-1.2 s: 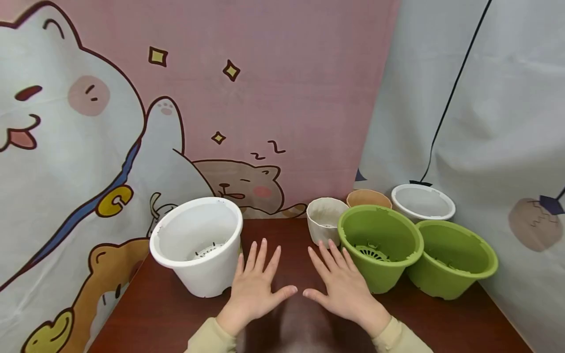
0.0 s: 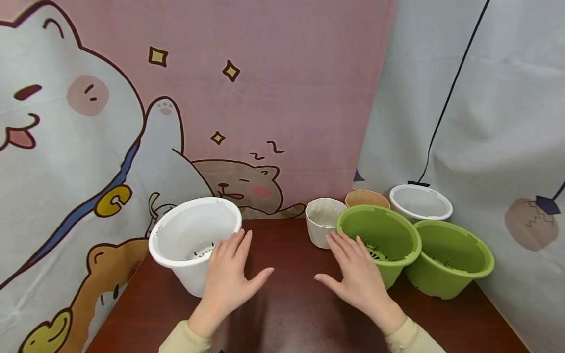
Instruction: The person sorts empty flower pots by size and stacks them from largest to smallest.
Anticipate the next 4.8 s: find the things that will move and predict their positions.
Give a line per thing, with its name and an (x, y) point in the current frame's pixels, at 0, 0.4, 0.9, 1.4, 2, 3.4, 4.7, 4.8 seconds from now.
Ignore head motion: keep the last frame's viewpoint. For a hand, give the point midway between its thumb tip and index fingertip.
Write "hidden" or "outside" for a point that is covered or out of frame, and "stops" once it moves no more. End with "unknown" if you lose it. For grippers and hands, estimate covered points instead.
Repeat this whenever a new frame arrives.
left hand: (267, 251) (246, 249) (220, 245) (196, 240) (179, 236) (165, 242) (161, 249) (161, 249)
right hand: (327, 257) (336, 254) (348, 249) (362, 242) (376, 237) (401, 226) (410, 221) (410, 220)

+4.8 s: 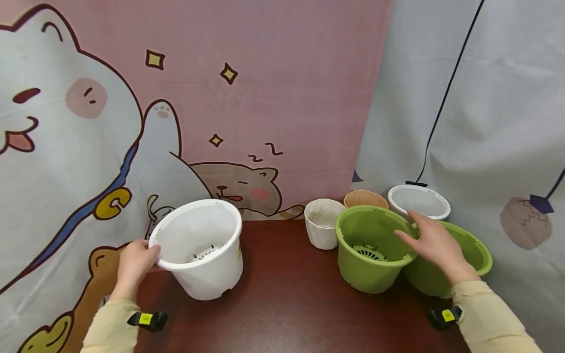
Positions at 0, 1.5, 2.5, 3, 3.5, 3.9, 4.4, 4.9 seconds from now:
large white plastic flower pot: (198, 248) (267, 252) (289, 258) stops
left hand: (160, 252) (229, 236) (252, 239) stops

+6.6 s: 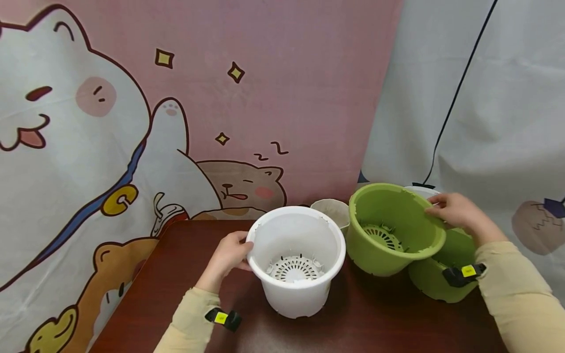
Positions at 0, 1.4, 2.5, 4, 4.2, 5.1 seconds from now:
large white plastic flower pot: (296, 261) (296, 260) (296, 261) (296, 269) (296, 270) (294, 285)
green plastic flower pot: (394, 229) hidden (386, 183) (328, 204) (323, 206) (308, 229)

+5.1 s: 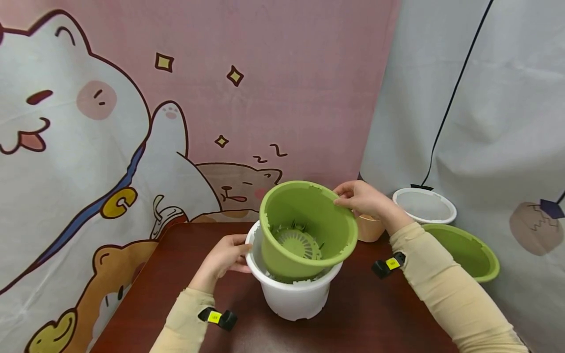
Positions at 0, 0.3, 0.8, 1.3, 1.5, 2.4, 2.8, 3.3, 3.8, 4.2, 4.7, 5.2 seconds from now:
green plastic flower pot: (307, 230) (304, 235) (301, 239) (299, 241) (298, 242) (296, 244) stops
right hand: (339, 201) (336, 208) (334, 210) (330, 214) (329, 216) (327, 218) (326, 217) (326, 217) (330, 214) (334, 214) (343, 213) (354, 215)

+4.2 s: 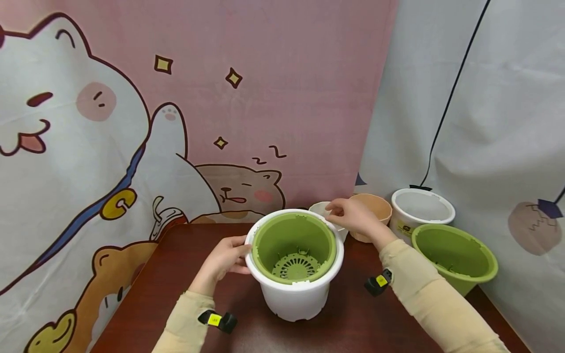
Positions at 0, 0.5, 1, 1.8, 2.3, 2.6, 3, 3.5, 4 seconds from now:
right hand: (333, 215) (342, 213) (353, 215) (389, 218) (412, 221) (423, 222) (435, 225) (456, 232) (475, 237)

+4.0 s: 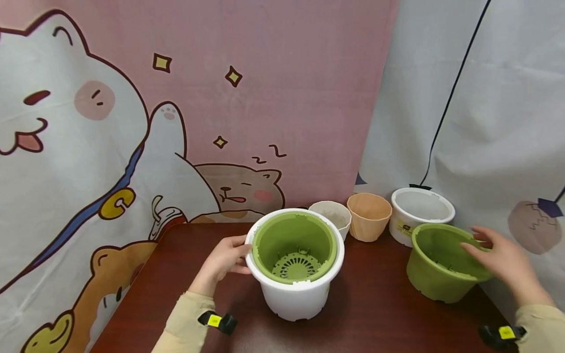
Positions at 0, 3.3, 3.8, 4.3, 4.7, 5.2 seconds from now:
green plastic flower pot: (450, 262) hidden hidden hidden (415, 254) (406, 247)

